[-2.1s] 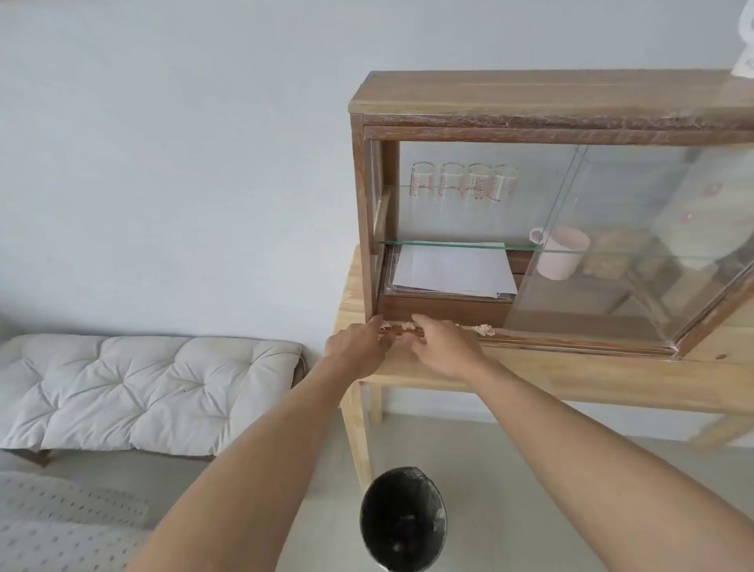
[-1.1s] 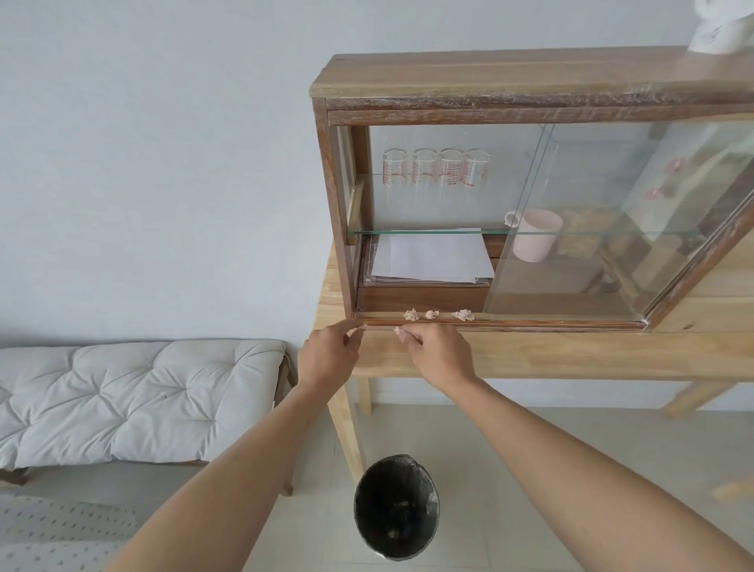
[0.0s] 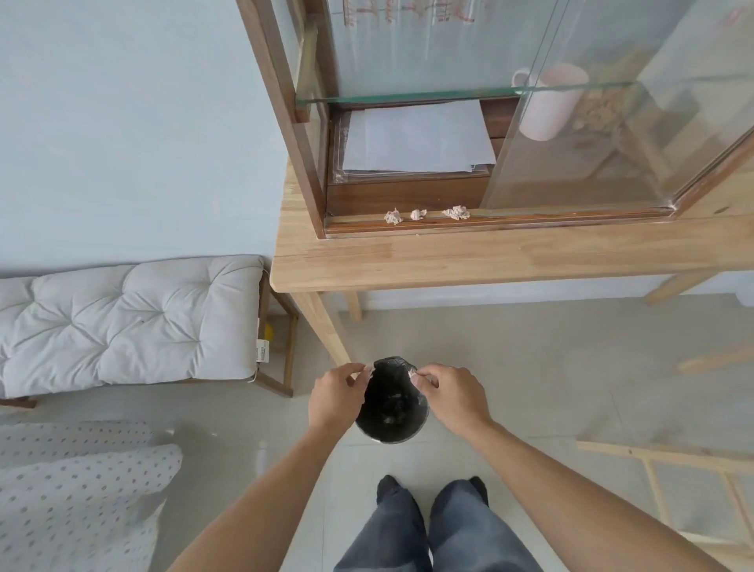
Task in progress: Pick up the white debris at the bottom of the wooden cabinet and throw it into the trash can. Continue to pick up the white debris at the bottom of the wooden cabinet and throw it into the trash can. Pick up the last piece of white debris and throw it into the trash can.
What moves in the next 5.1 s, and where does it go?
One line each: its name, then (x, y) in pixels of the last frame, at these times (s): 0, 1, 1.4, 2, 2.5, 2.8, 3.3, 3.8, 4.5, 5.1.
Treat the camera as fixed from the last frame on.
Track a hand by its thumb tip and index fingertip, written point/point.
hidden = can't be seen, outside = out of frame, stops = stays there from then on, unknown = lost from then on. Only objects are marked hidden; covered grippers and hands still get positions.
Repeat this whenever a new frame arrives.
small white debris piece: (392, 217) (392, 217) (392, 217) (393, 218) (394, 217) (392, 229) (390, 301) (379, 369) (376, 378) hidden
small white debris piece: (418, 215) (418, 215) (418, 215) (414, 216) (414, 215) (417, 222) (430, 304) (421, 369) (399, 389) hidden
left hand: (368, 365)/(368, 368) (388, 291)/(374, 268) (392, 239)/(382, 221) (397, 214)/(390, 204) (395, 212)/(394, 212) (392, 226)/(392, 226) (387, 300)/(384, 294) (377, 369)/(378, 365) (371, 373)/(363, 363) (384, 306)/(374, 289)
right hand: (415, 372)/(416, 379) (442, 284)/(442, 278) (425, 222)/(428, 213) (416, 212)/(413, 209) (426, 215)/(418, 221) (425, 223)/(419, 230) (435, 305)/(434, 314) (425, 369)/(429, 377) (417, 369)/(416, 360) (453, 298)/(453, 287)

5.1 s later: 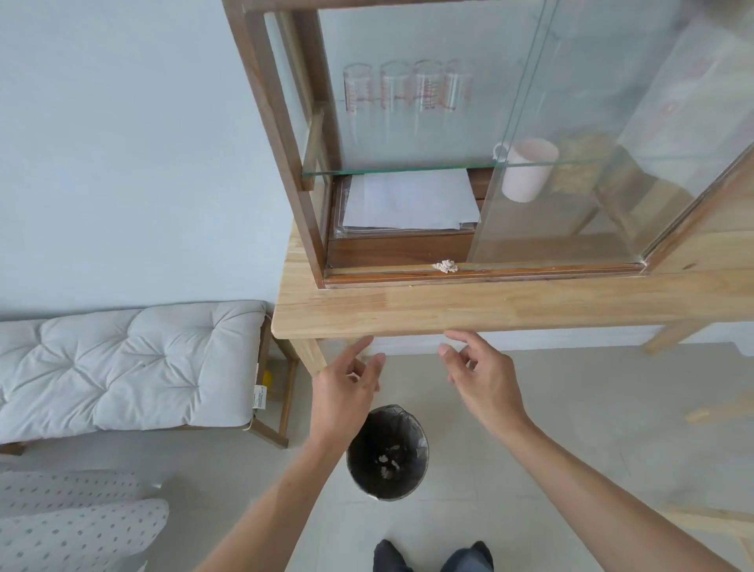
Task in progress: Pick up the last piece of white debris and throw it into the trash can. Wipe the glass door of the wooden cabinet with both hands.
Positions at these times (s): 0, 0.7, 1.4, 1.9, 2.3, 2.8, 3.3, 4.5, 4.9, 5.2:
larger white debris piece: (445, 267) (446, 266) (444, 279) (435, 353) (413, 401) (386, 440) hidden hidden hidden hidden
sliding glass cabinet door: (601, 144) (601, 144) (601, 144) (601, 144) (601, 144) (601, 144) (601, 144) (601, 144) (586, 155) (515, 157)
left hand: (378, 353)/(369, 336) (377, 356)/(352, 300) (377, 359)/(352, 300) (378, 359)/(352, 300) (377, 359)/(353, 300) (379, 360)/(354, 301) (378, 358)/(352, 299) (361, 270)/(289, 215) stops
right hand: (443, 345)/(444, 335) (446, 269)/(451, 251) (447, 279)/(448, 282) (436, 354)/(437, 357) (416, 401)/(417, 402) (401, 425)/(404, 412) (432, 379)/(435, 362) (543, 207)/(584, 112) (516, 205)/(545, 110) (460, 209)/(465, 110)

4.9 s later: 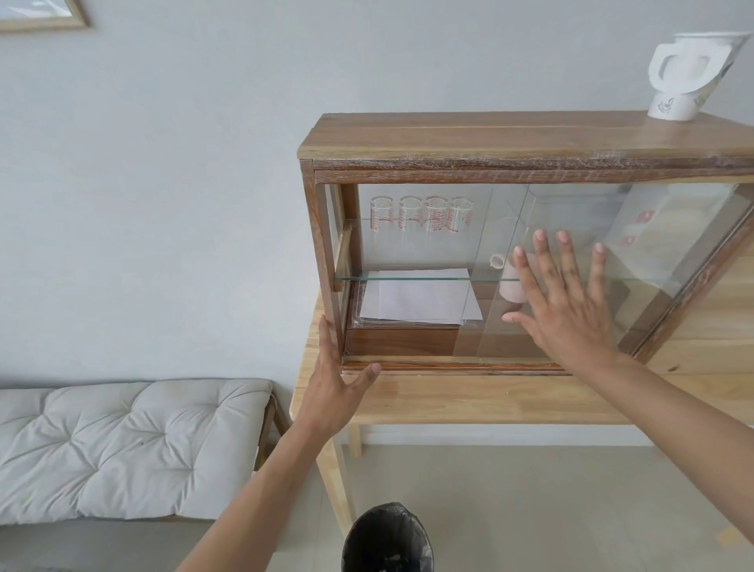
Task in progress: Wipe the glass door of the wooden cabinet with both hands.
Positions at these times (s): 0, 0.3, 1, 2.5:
sliding glass cabinet door: (565, 274) (508, 272) (500, 271) (441, 273)
right hand: (511, 311)/(528, 244) (464, 312)/(467, 242) (461, 311)/(464, 242) (432, 327)/(421, 256)

